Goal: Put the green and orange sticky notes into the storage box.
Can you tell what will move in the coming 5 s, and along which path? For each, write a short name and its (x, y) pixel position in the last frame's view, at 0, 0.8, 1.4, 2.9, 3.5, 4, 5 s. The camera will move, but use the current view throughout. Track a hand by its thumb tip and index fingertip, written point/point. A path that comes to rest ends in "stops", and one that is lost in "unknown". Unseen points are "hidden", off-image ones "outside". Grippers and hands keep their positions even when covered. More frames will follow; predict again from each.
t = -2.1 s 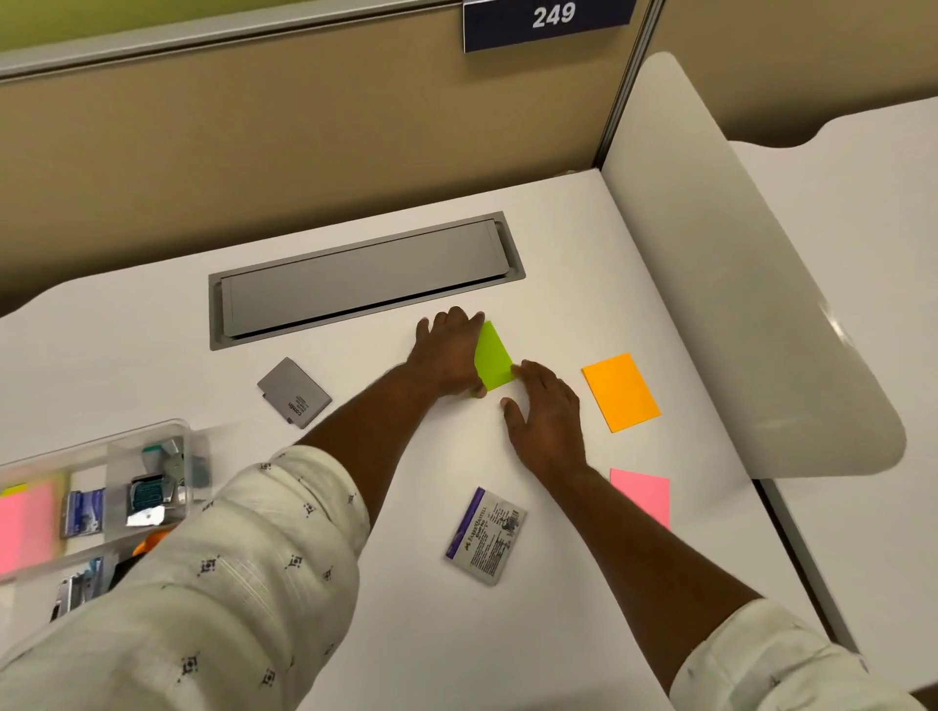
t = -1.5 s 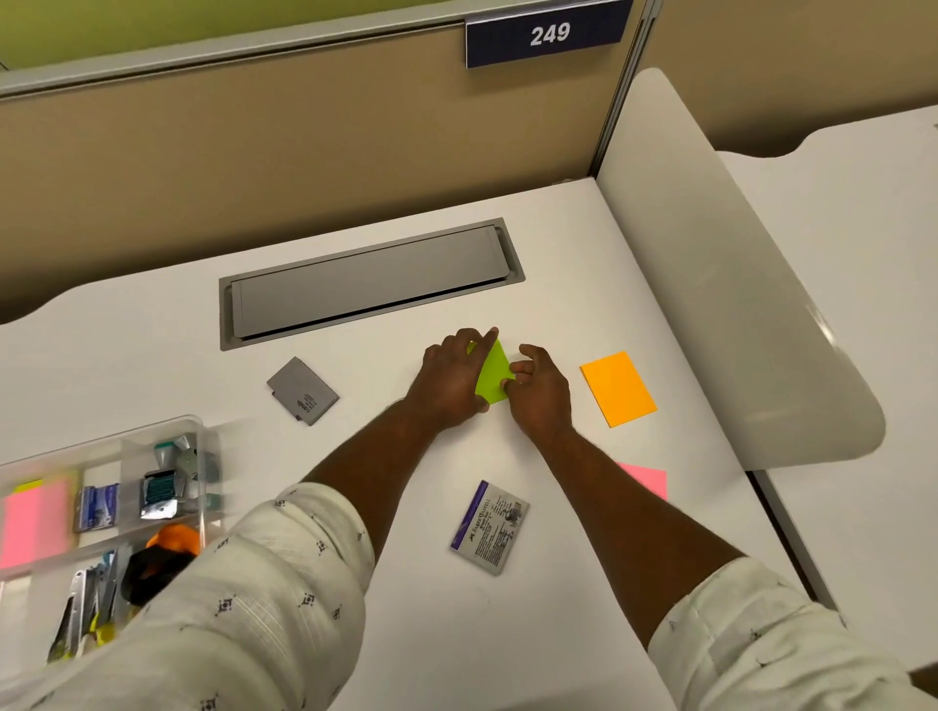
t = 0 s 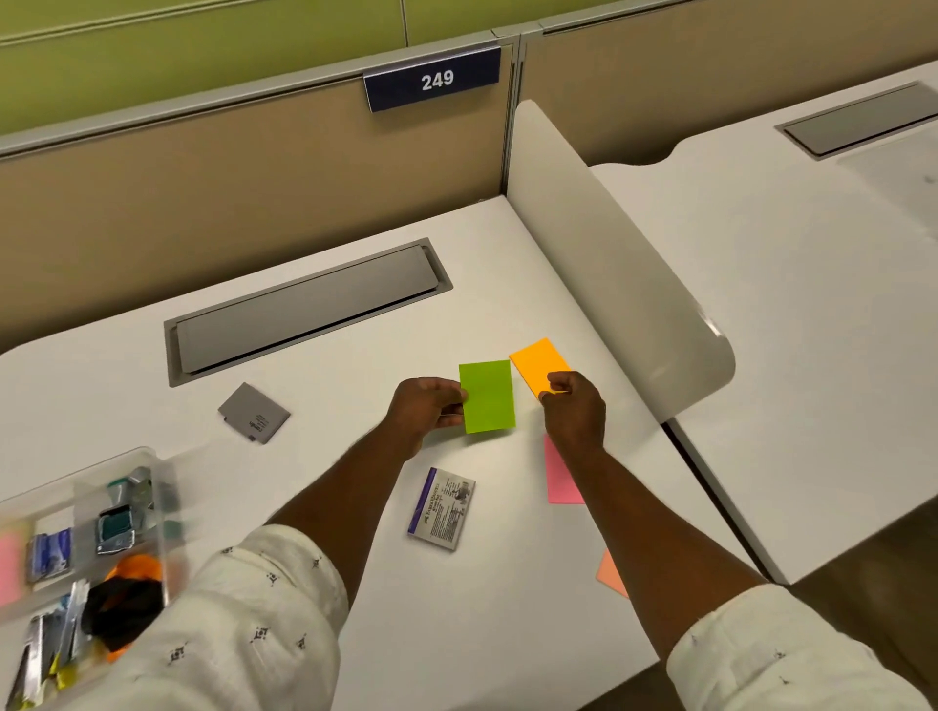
green sticky note: (487, 396) (471, 392) (379, 416) outside outside outside hidden
bright orange sticky note: (542, 367) (525, 385) (471, 396) outside outside outside outside
left hand: (463, 399)/(463, 396) (448, 395)/(447, 393) (346, 423)/(346, 421) outside outside outside outside
right hand: (545, 396)/(551, 379) (546, 386)/(547, 370) (496, 408)/(492, 398) outside outside outside outside/(6, 552)

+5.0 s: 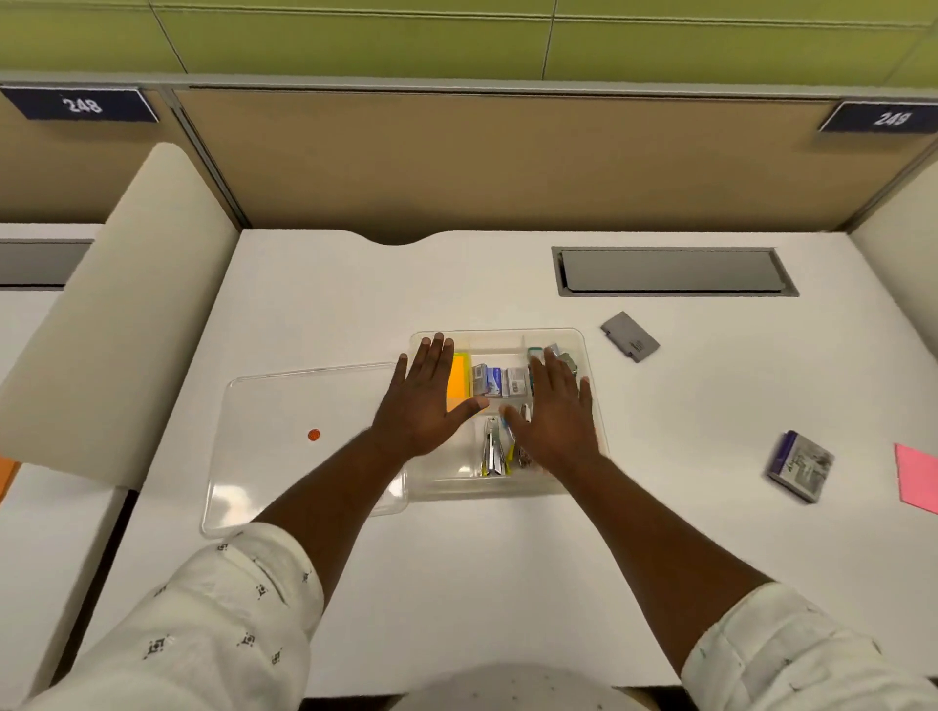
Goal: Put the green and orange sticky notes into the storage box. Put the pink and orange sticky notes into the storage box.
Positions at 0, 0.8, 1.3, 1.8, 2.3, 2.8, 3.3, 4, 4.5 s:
pink sticky note: (919, 478) (919, 478) (919, 478) (919, 478) (919, 478) outside outside outside outside
left hand: (483, 401)/(450, 342) (729, 456)/(683, 386) (887, 463)/(845, 397) (935, 473)/(914, 411) (917, 479)/(900, 435) (922, 447)/(921, 445) (925, 461)/(935, 460) (930, 514)/(932, 512) (924, 520)/(927, 519)
right hand: (508, 407)/(540, 358) (735, 463)/(763, 413) (901, 481)/(922, 440) (929, 494)/outside (925, 494)/outside outside outside outside outside

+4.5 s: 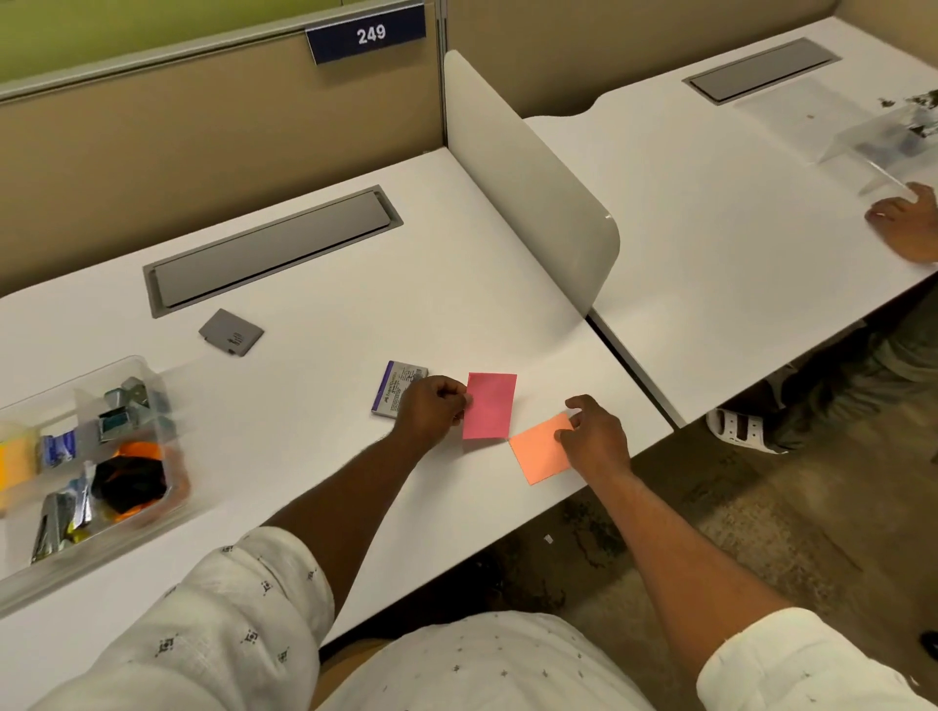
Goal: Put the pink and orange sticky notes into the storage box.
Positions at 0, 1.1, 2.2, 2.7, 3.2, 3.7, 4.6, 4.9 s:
pink sticky note: (490, 406) (193, 446) outside outside outside outside outside outside
pale salmon-orange sticky note: (545, 449) (241, 428) outside outside outside hidden hidden hidden
left hand: (464, 402)/(465, 401) (139, 464)/(138, 463) outside outside outside outside (27, 496)/outside (133, 466)/(103, 410)
right hand: (560, 435)/(568, 406) (287, 412)/(270, 401) outside outside outside outside (50, 488)/(82, 425) (166, 469)/(203, 409)

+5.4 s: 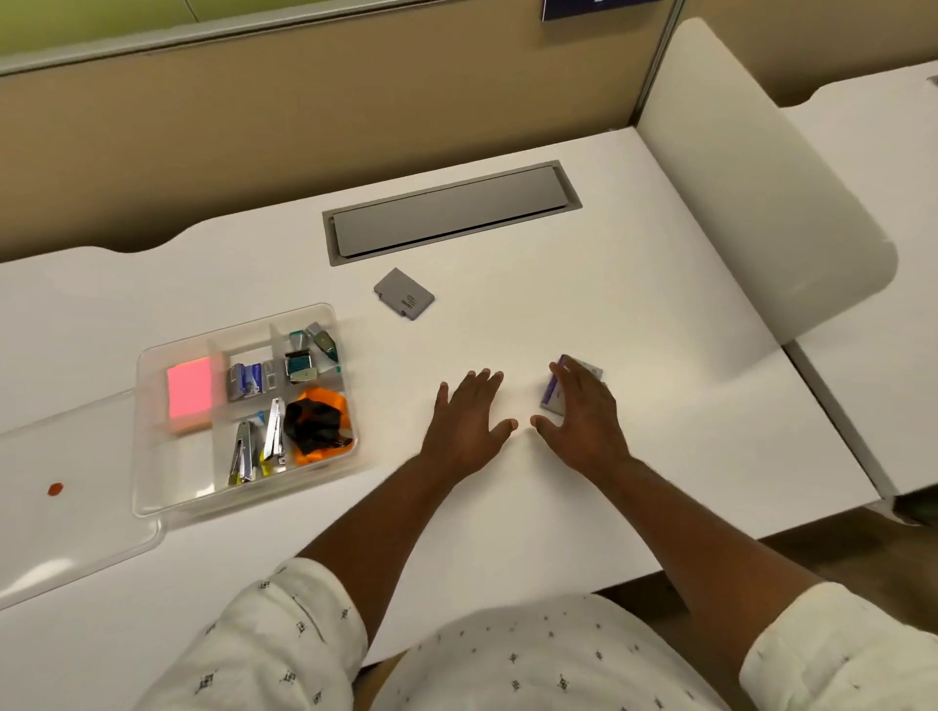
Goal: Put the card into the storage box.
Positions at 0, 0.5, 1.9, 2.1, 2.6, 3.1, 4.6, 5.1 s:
white and purple printed card pack: (567, 386) (568, 387) (371, 296) (354, 293) (334, 305) (298, 342) (73, 446) (121, 434)
gray card case: (403, 293) (403, 293) (409, 291) (402, 290) (407, 300) (420, 333) (142, 483) (139, 493)
left hand: (512, 417)/(495, 371) (559, 395)/(545, 364) (359, 305)/(353, 301) (343, 301)/(338, 298) (320, 313)/(316, 309) (286, 360)/(279, 351) (53, 463)/(54, 450) (99, 448)/(102, 437)
right hand: (534, 422)/(558, 368) (562, 419)/(585, 360) (414, 309)/(428, 281) (394, 306)/(411, 277) (407, 335)/(421, 291) (436, 342)/(436, 317) (177, 447)/(174, 431) (135, 414)/(128, 386)

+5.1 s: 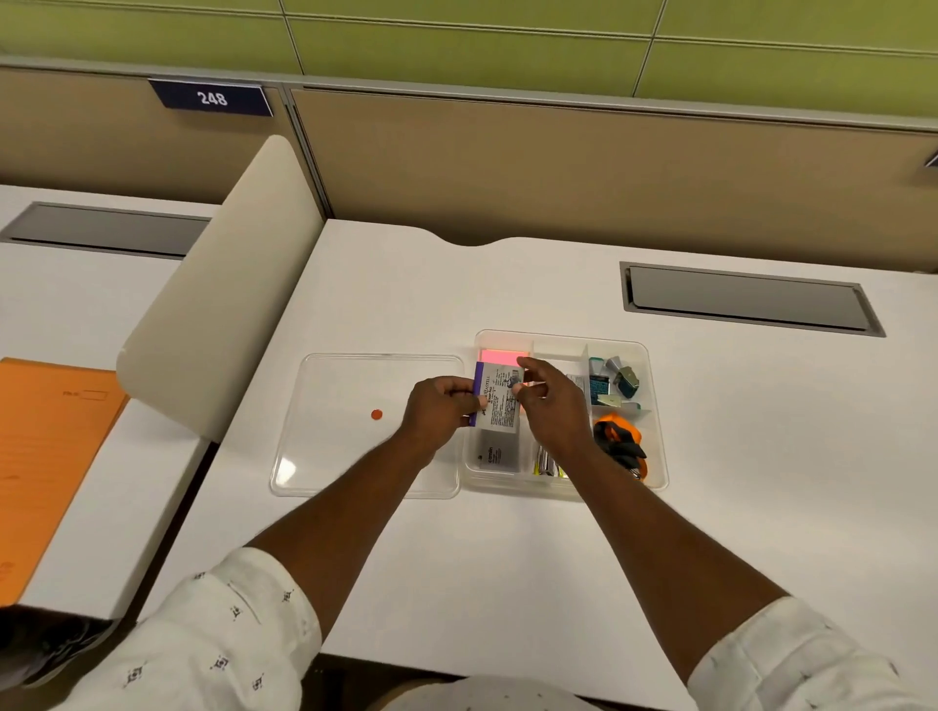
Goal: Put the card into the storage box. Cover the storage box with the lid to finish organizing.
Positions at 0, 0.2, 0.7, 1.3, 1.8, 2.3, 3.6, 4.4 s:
white and purple printed card pack: (497, 397) (500, 407) (504, 443) stops
clear plastic lid with red dot: (375, 419) (375, 419) (375, 419) (375, 419) (375, 419) (375, 419) (384, 383) (556, 400)
left hand: (485, 403)/(479, 394) (485, 409)/(478, 395) (493, 439)/(470, 382) (478, 440)/(445, 388) (403, 456)/(367, 408) (331, 449)/(292, 405) (302, 383)/(291, 372) (475, 395)/(456, 378)
right hand: (521, 386)/(520, 361) (525, 397)/(519, 379) (523, 422)/(523, 413) (480, 434)/(498, 384) (415, 458)/(435, 404) (396, 448)/(432, 411) (437, 395)/(470, 366) (626, 414)/(650, 391)

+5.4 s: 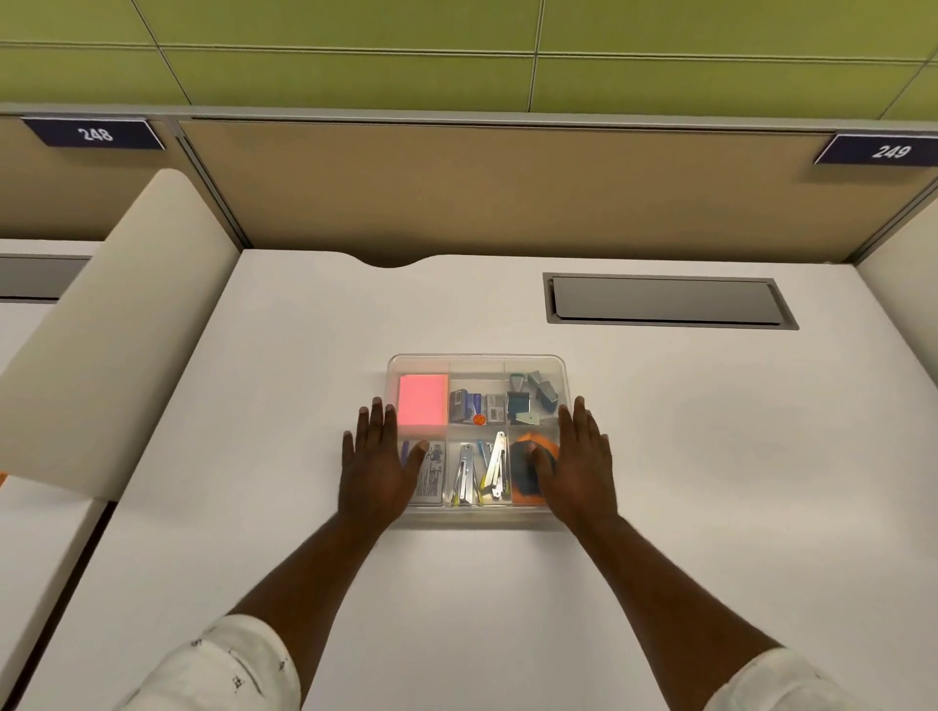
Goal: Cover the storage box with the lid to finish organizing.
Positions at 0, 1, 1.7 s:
left hand: (420, 443)/(387, 406) (436, 453)/(398, 403) (450, 405)/(411, 357)
right hand: (537, 444)/(564, 408) (524, 447)/(558, 403) (514, 391)/(546, 354)

